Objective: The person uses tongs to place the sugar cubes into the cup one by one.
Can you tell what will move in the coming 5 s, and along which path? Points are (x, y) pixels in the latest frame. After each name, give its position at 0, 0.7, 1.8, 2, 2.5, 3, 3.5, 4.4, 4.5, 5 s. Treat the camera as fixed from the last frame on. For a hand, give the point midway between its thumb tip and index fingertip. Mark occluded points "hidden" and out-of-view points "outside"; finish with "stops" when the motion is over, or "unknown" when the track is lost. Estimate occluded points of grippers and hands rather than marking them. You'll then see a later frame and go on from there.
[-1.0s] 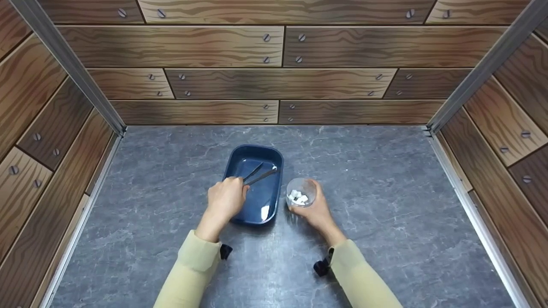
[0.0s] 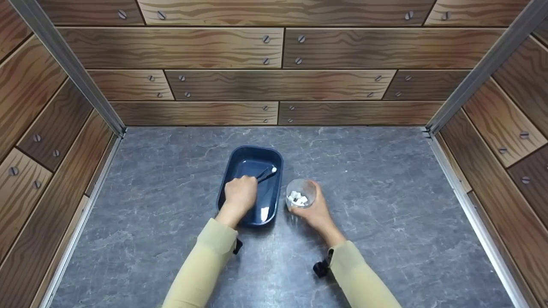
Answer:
black tongs: (259, 178) (261, 178) (262, 178) (262, 180) (259, 179) (256, 178) (269, 182) (272, 184) (269, 182) (238, 173)
white sugar cube: (274, 169) (274, 169) (274, 171) (273, 172) (273, 169) (272, 165) (290, 167) hidden hidden hidden
left hand: (259, 189) (263, 188) (264, 188) (263, 189) (260, 190) (257, 191) (267, 195) (271, 197) (268, 195) (238, 188)

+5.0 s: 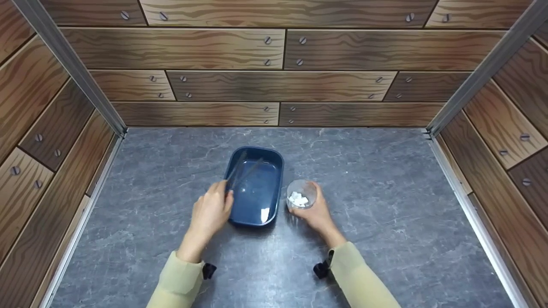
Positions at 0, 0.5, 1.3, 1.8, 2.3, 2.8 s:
black tongs: (239, 174) (208, 178) (203, 191) stops
left hand: (239, 189) (211, 191) (206, 206) (205, 208) (207, 211) (209, 211)

